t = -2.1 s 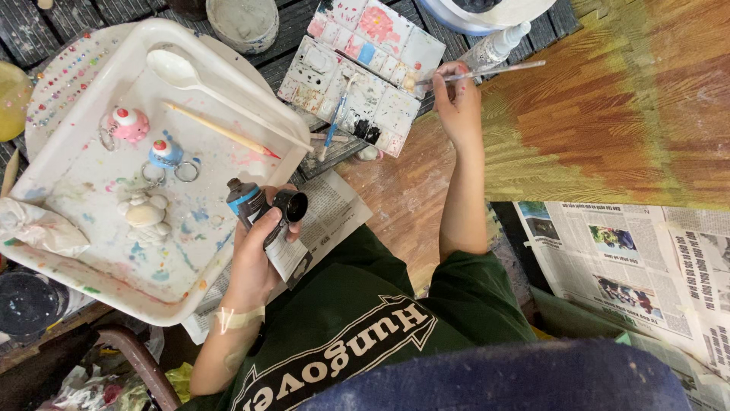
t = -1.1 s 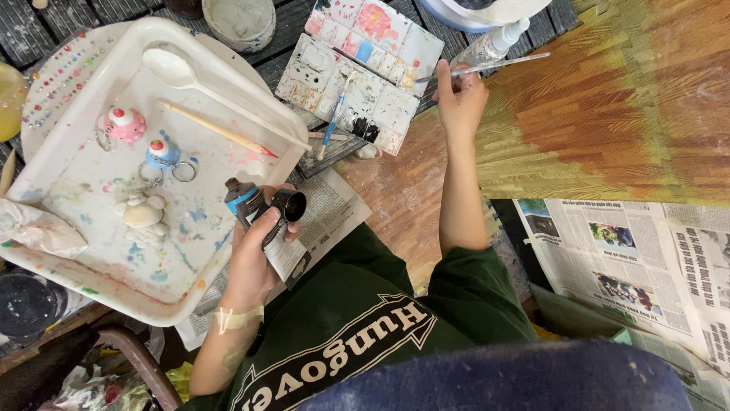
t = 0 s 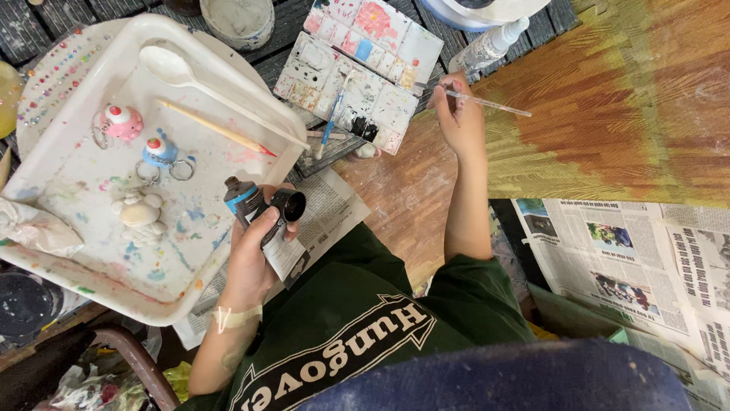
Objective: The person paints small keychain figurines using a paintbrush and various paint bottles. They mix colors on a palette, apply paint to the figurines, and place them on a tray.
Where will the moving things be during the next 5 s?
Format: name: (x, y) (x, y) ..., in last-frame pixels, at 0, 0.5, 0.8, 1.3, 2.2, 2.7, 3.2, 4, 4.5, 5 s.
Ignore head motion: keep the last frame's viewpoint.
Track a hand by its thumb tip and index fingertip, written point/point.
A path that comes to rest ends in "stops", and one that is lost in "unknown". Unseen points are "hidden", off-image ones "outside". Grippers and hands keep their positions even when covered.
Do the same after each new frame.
clear-handled paintbrush: (473, 99) (473, 108) (490, 100) (487, 96) (488, 114) (382, 162) (376, 151) (355, 154) (296, 136) (317, 161)
dark paint tube with blue band: (262, 227) (261, 226) (262, 227) (261, 226) (309, 195) (309, 190) (296, 188) (303, 198) (279, 177) (255, 200)
black tube cap: (290, 205) (290, 204) (290, 205) (290, 204) (341, 176) (332, 152) (329, 150) (320, 175) (283, 152) (277, 169)
left hand: (273, 211)/(273, 197) (272, 210)/(272, 194) (273, 210)/(276, 195) (273, 210)/(276, 195) (330, 180)/(331, 168) (311, 154)/(327, 158) (319, 190)/(296, 169) (325, 206)/(322, 182) (302, 182)/(273, 162) (283, 208)/(262, 187)
right hand: (439, 86)/(440, 91) (439, 97)/(442, 94) (450, 84)/(447, 92) (448, 84)/(444, 94) (459, 96)/(456, 94) (342, 170)/(368, 142) (333, 167)/(360, 139) (324, 194)/(332, 155) (268, 135)/(288, 134) (290, 175)/(307, 153)

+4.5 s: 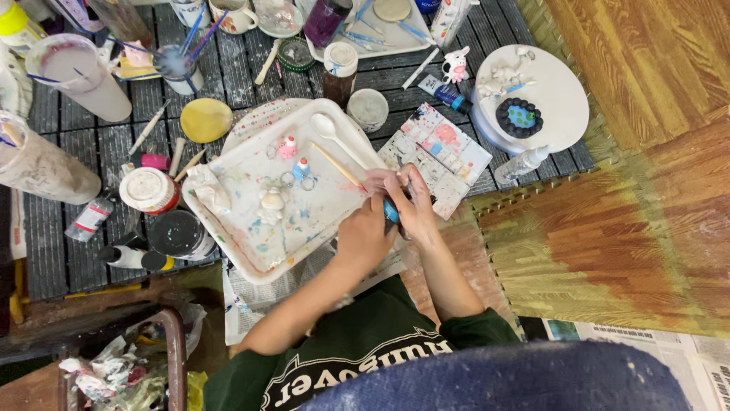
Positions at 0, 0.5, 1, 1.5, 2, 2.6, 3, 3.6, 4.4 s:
clear-handled paintbrush: (407, 192) (415, 214) (404, 221) (373, 219) (369, 223) (352, 215) (365, 222) (360, 209) (342, 213)
dark paint tube with blue band: (387, 213) (365, 222) (356, 227) (324, 229) (328, 235) (106, 343) (102, 285) (93, 273) (89, 277)
black tube cap: (394, 199) (385, 209) (380, 215) (347, 208) (352, 215) (88, 320) (88, 270) (114, 240) (118, 243)
small yellow paint bottle with black cap: (156, 261) (156, 261) (156, 261) (156, 261) (156, 261) (156, 261) (156, 261) (156, 261) (176, 289)
left hand: (397, 225)/(381, 204) (381, 236)/(369, 217) (365, 238)/(356, 214) (339, 237)/(330, 214) (341, 243)/(331, 217) (133, 316)/(113, 315) (128, 282)/(78, 284) (116, 285)/(97, 278) (200, 277)/(168, 279)
right hand: (389, 184)/(402, 189) (391, 217)/(409, 206) (373, 208)/(394, 203) (344, 217)/(363, 205) (340, 211)/(352, 204) (356, 212)/(336, 204) (371, 205)/(351, 204) (359, 186)/(349, 196) (346, 203)/(334, 213)

